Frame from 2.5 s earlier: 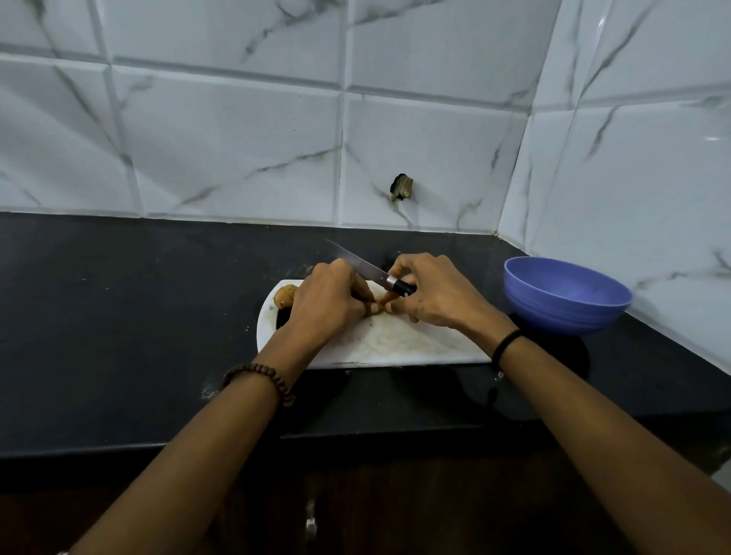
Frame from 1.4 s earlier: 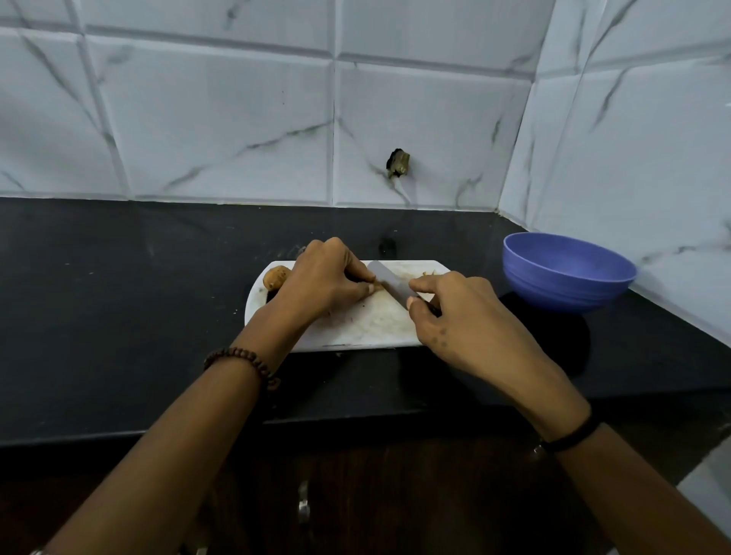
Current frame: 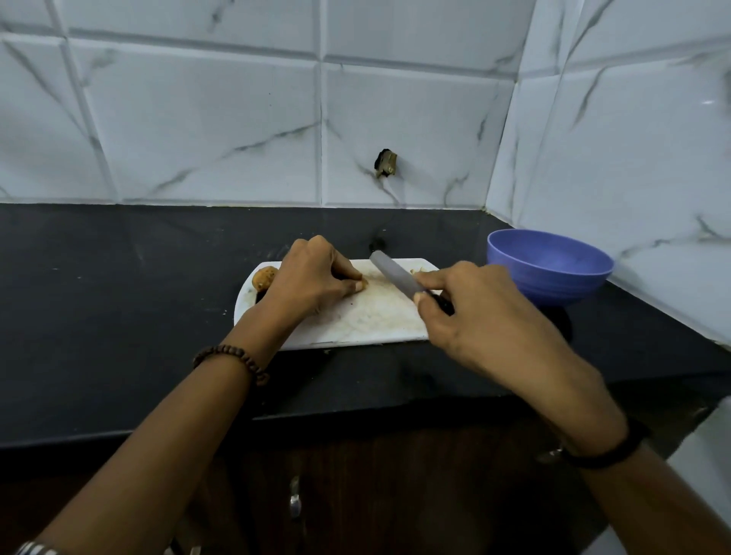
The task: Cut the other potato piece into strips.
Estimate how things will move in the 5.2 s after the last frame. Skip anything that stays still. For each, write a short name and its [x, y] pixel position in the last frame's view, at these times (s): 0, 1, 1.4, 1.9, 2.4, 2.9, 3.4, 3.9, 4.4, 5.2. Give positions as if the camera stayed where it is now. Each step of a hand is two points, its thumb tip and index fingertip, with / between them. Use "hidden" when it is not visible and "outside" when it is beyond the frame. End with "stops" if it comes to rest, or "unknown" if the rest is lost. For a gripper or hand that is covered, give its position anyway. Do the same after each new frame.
black-handled kitchen knife: [412, 286] [394, 311] [408, 291] [386, 293] [384, 297] [412, 312] [390, 300] [380, 297] [394, 313] [395, 302]
left hand: [361, 283]/[363, 275] [356, 281]/[362, 274] [361, 282]/[362, 273] [360, 284]/[351, 266] [360, 285]/[351, 272] [355, 287]/[355, 267] [353, 282]/[341, 250] [352, 278]/[339, 249] [355, 276]/[343, 250] [306, 257]/[311, 235]
right hand: [416, 287]/[409, 290] [393, 325]/[396, 315] [413, 291]/[405, 282] [390, 294]/[386, 282] [388, 296]/[381, 293] [420, 310]/[405, 294] [395, 301]/[389, 290] [386, 303]/[382, 296] [402, 329]/[399, 321] [402, 305]/[396, 287]

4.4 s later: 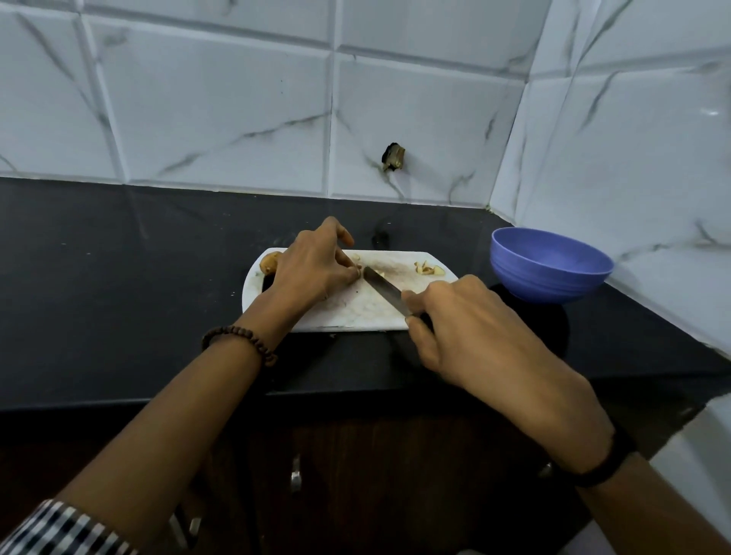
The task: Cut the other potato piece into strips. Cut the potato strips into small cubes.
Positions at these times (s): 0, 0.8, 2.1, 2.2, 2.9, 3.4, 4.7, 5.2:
black-handled kitchen knife: [400, 301] [401, 291] [439, 286] [437, 281] [397, 270] [371, 261] [427, 282] [426, 283]
left hand: [361, 265]/[350, 239] [313, 245]/[319, 223] [347, 251]/[351, 243] [358, 252]/[355, 245] [367, 260]/[357, 254] [360, 256]/[355, 254] [336, 250]/[338, 246] [359, 254]/[361, 254]
right hand: [407, 317]/[404, 310] [408, 294]/[402, 277] [440, 284]/[440, 260] [443, 278]/[439, 257] [399, 277]/[401, 281] [382, 271]/[379, 270] [430, 281]/[420, 253] [429, 281]/[422, 258]

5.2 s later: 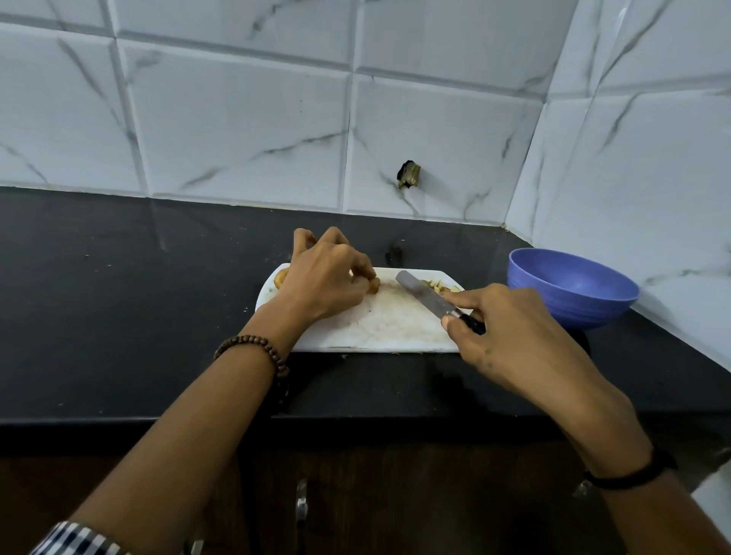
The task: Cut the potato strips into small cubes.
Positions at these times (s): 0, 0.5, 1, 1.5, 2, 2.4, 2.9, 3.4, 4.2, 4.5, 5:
black-handled kitchen knife: [441, 306] [432, 302] [398, 289] [381, 279] [409, 313] [436, 310] [434, 306] [435, 301] [408, 291] [402, 293] [432, 317]
left hand: [373, 273]/[375, 272] [375, 275]/[371, 271] [370, 274]/[368, 270] [374, 272]/[369, 272] [374, 272]/[375, 265] [378, 278]/[370, 268] [354, 265]/[353, 261] [386, 277]/[386, 273] [383, 277]/[377, 274] stops
right hand: [444, 303]/[438, 279] [435, 302]/[428, 281] [404, 294]/[401, 306] [390, 290]/[393, 291] [414, 334]/[416, 319] [435, 312]/[427, 281] [431, 307]/[429, 274] [439, 301]/[434, 270] [407, 296]/[409, 276] [407, 298]/[407, 289] [434, 322]/[425, 296]

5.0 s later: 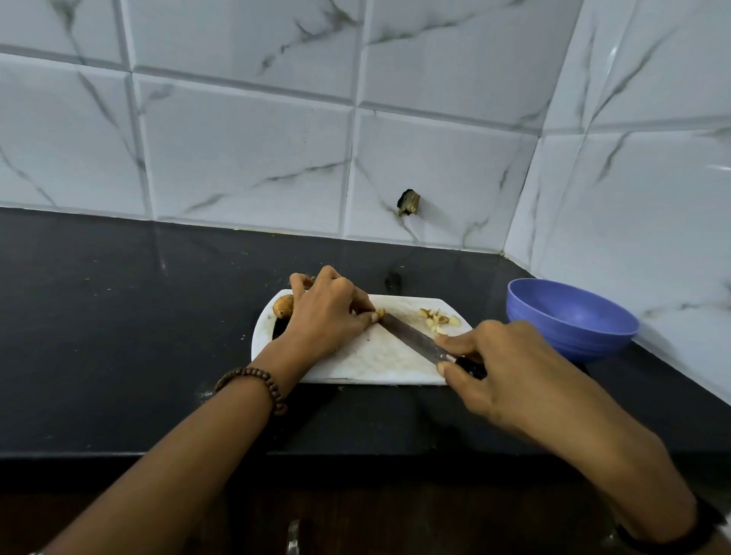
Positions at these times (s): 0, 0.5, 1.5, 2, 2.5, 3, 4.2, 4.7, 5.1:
black-handled kitchen knife: [432, 349] [464, 337] [412, 322] [406, 344] [443, 333] [433, 330] [445, 332] [422, 334] [406, 334]
brown-skinned potato chunk: [378, 314] [384, 313] [388, 308] [380, 311] [382, 314] [418, 315] stops
left hand: [381, 306]/[376, 301] [393, 301]/[393, 299] [386, 296]/[384, 300] [380, 298]/[377, 299] [367, 296]/[378, 299] [355, 291]/[378, 280] [368, 309]/[362, 302] [369, 304]/[374, 306] [366, 303]/[367, 302]
right hand: [433, 355]/[425, 327] [467, 338]/[458, 303] [416, 325]/[424, 330] [409, 352]/[416, 356] [447, 337]/[445, 310] [435, 335]/[432, 309] [447, 339]/[454, 324] [425, 336]/[426, 319] [406, 336]/[410, 322]

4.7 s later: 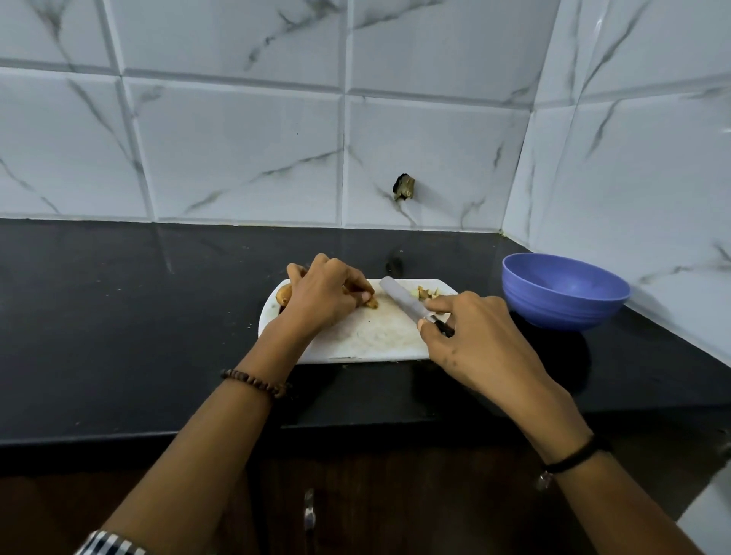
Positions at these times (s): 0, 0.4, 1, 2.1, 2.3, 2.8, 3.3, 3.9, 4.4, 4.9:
black-handled kitchen knife: [419, 311] [403, 313] [398, 322] [411, 322] [414, 323] [424, 323] [421, 323] [420, 314] [394, 309] [409, 331]
right hand: [421, 313]/[422, 297] [403, 314]/[407, 302] [399, 326]/[403, 326] [410, 325]/[415, 316] [414, 325]/[417, 314] [427, 327]/[428, 317] [422, 327]/[420, 317] [422, 316]/[422, 303] [404, 322]/[402, 316] [411, 360]/[412, 333]

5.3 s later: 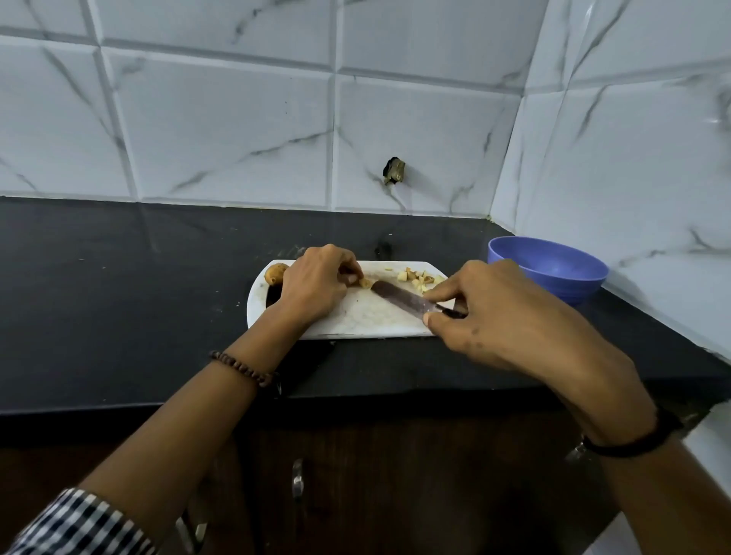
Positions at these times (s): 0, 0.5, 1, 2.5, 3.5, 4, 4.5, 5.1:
black-handled kitchen knife: [419, 306] [382, 299] [434, 299] [365, 275] [398, 298] [396, 294] [394, 297] [380, 289]
small brown potato wedge: hidden [333, 272] [335, 270] [350, 281] [352, 278] [356, 280] stops
left hand: [352, 273]/[360, 274] [308, 240]/[319, 228] [335, 256]/[334, 255] [350, 269]/[349, 269] [346, 267]/[353, 261] [360, 270]/[359, 267] stops
right hand: [424, 309]/[417, 285] [387, 307]/[384, 297] [438, 303]/[442, 290] [374, 284]/[382, 290] [401, 301]/[403, 297] [398, 297]/[398, 286] [395, 304]/[397, 292] [385, 308]/[386, 298]

